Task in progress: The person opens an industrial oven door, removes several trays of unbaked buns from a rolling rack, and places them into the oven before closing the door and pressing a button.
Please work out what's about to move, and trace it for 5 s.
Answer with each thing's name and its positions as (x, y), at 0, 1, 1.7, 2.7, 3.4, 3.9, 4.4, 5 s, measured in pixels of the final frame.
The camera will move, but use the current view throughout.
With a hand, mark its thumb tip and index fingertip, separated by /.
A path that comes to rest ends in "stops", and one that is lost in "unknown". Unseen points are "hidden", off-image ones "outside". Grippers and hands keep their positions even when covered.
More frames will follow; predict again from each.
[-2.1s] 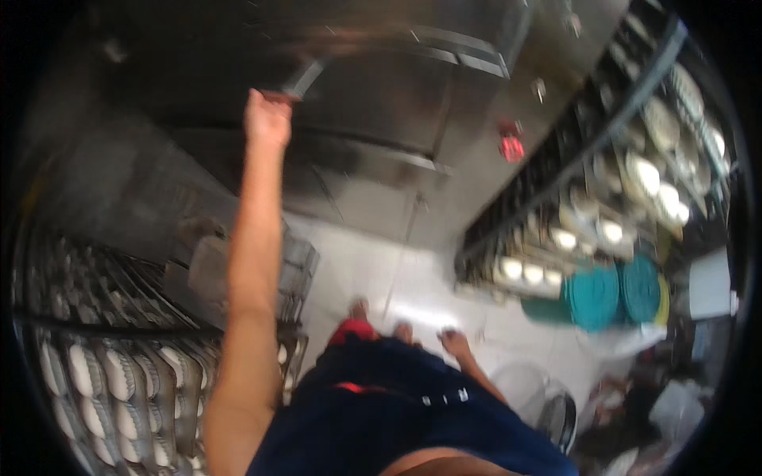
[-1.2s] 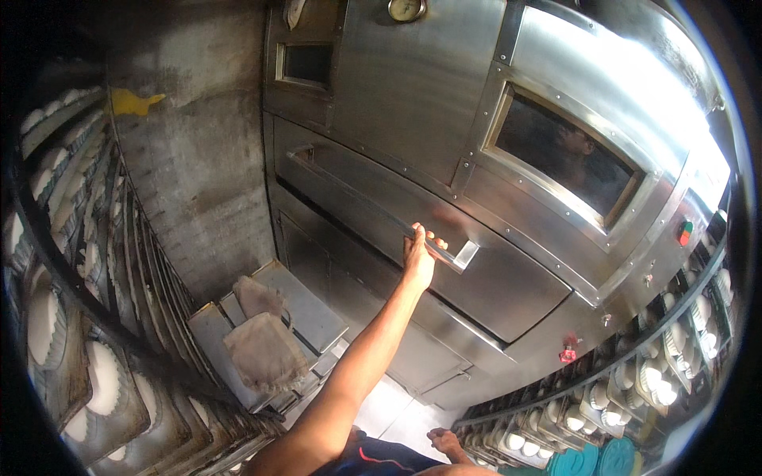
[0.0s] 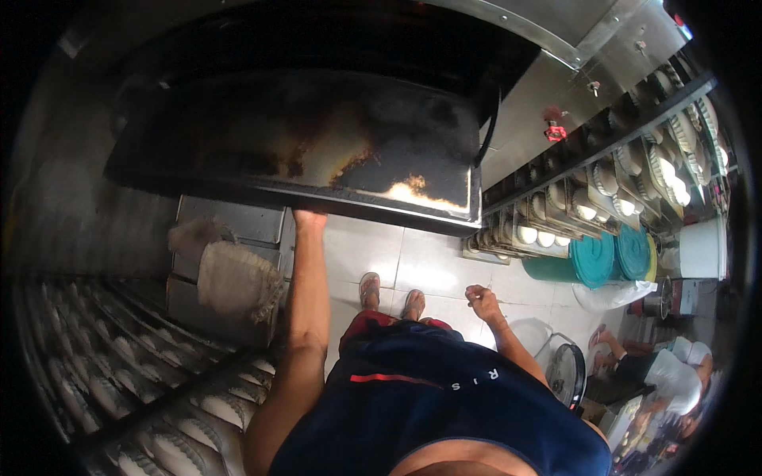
steel oven door: (310, 149) (329, 139) stops
metal tray of buns: (661, 178) (661, 178) (661, 178) (661, 178) (674, 192) (676, 268) (637, 357) (468, 335)
left hand: (297, 182)/(309, 173) (347, 266)/(348, 264) (377, 309)/(373, 308) (613, 207)/(609, 197) (650, 201)/(648, 178) (639, 313)/(641, 278) (554, 440)/(566, 395) (323, 402)/(310, 366)
right hand: (467, 293)/(468, 292) (593, 87)/(580, 98) (569, 144)/(553, 152) (677, 216)/(666, 204) (678, 229)/(675, 222) (671, 321)/(671, 308) (641, 394)/(644, 377) (543, 335)/(530, 307)

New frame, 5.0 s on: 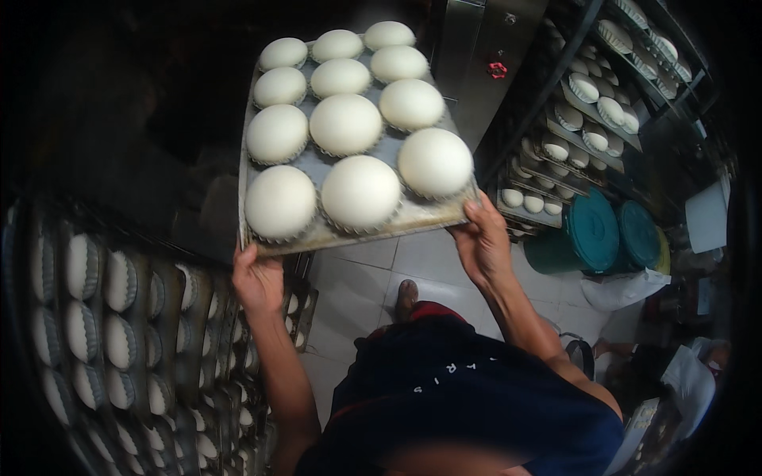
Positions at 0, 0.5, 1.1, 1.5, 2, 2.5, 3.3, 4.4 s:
metal tray of buns: (348, 131) (343, 63) (355, 37) (364, 26) (375, 32) (373, 16) stops
metal tray of buns: hidden hidden hidden hidden hidden hidden (597, 94) (623, 222)
left hand: (251, 246)/(252, 217) (259, 116)/(267, 107) (290, 66)/(299, 74) (317, 40)/(322, 60) (335, 28)/(343, 47) (342, 32)/(348, 45) (562, 88)/(563, 93) (555, 322)/(549, 272)
right hand: (472, 201)/(459, 181) (412, 110)/(407, 102) (405, 74)/(402, 70) (402, 63)/(400, 68) (413, 66)/(413, 67) (505, 97)/(508, 98) (633, 145)/(630, 144) (661, 325)/(660, 305)

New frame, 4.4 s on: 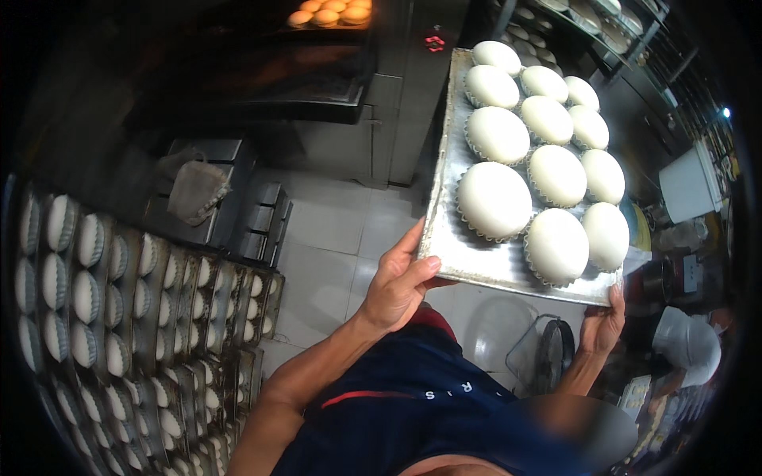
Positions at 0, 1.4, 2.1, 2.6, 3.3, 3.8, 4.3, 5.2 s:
metal tray of buns: (536, 167) (229, 47) (248, 31) (254, 32) (266, 13) stops
metal tray of buns: (530, 98) (530, 98) (530, 98) (530, 98) (530, 98) (525, 78) (531, 117) (408, 123)
left hand: (438, 260)/(440, 216) (182, 93)/(187, 89) (231, 40)/(230, 45) (241, 29)/(238, 34) (290, 44)/(303, 51) (480, 82)/(477, 93) (474, 119)/(475, 138) (296, 207)/(318, 217)
right hand: (617, 290)/(614, 268) (272, 61)/(274, 57) (270, 38)/(269, 41) (296, 31)/(300, 34) (554, 104)/(558, 110) (573, 125)/(568, 129) (579, 179)/(573, 183) (545, 206)/(531, 209)

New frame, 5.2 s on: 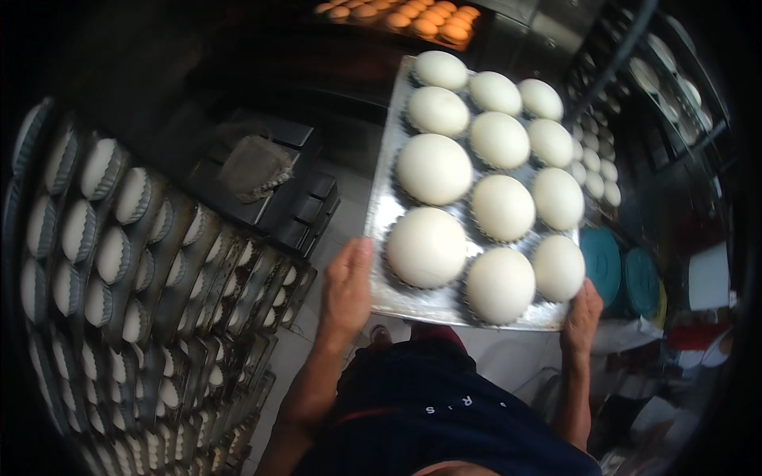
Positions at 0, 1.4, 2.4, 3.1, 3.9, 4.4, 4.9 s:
metal tray of buns: (482, 184) (258, 54) (270, 30) (296, 30) outside stops
left hand: (361, 240)/(377, 252) (206, 75)/(209, 90) (251, 31)/(257, 39) (279, 24)/(285, 26) (341, 40)/(362, 39) (440, 163)/(445, 150) (418, 181)/(422, 170)
right hand: (581, 282)/(567, 281) (299, 60)/(296, 65) (305, 39)/(305, 44) (355, 46)/(362, 48) outside outside outside

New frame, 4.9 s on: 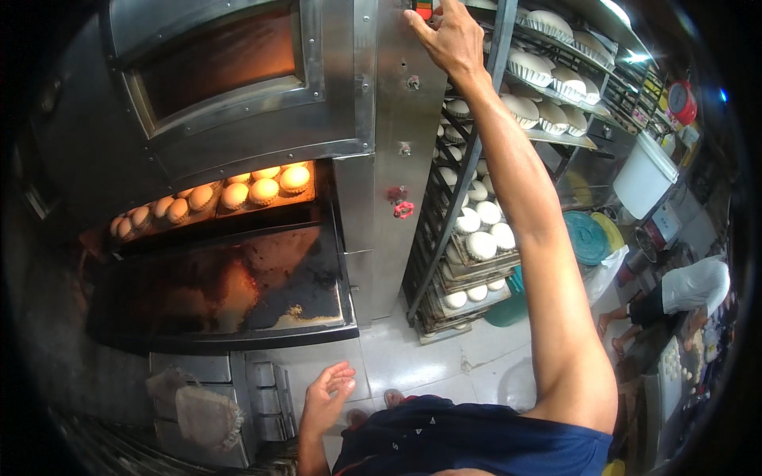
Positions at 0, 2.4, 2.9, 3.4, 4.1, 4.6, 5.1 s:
metal tray of buns: (545, 119) (545, 119) (545, 119) (545, 119) (545, 119) (553, 121) (597, 180)
left hand: (352, 384)/(347, 367) (353, 449)/(356, 444) (345, 450)/(347, 445) (342, 450)/(344, 448) (455, 301)/(450, 283) (513, 131)/(511, 129) (575, 214)/(571, 195)

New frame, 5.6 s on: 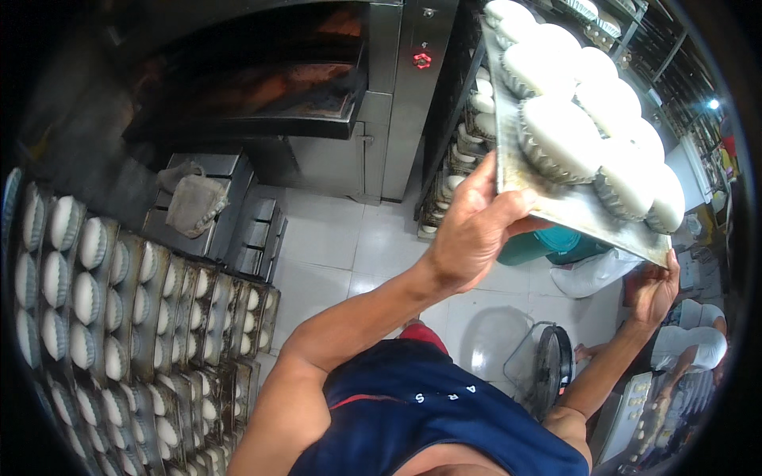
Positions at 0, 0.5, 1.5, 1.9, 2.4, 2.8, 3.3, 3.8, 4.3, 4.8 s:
metal tray of buns: (577, 125) (346, 154) (272, 35) (289, 21) (308, 22) (326, 19) stops
metal tray of buns: (596, 19) (596, 19) (596, 19) (596, 19) (596, 19) (596, 19) (596, 19) outside (615, 36) (600, 101)
left hand: (528, 189)/(537, 151) (255, 284)/(266, 237) (223, 91)/(235, 84) (265, 59)/(272, 63) (290, 45)/(293, 50) (289, 42)/(290, 47) (360, 56)/(377, 59) outside (588, 30)/(596, 26) (551, 163)/(557, 112)
right hand: (670, 255)/(665, 241) (520, 251)/(510, 217) (334, 84)/(335, 78) (340, 64)/(336, 64) (352, 73)/(358, 78) (407, 76)/(413, 79) (626, 49)/(611, 47) (626, 45)/(623, 41) (681, 132)/(681, 126) (687, 236)/(680, 213)

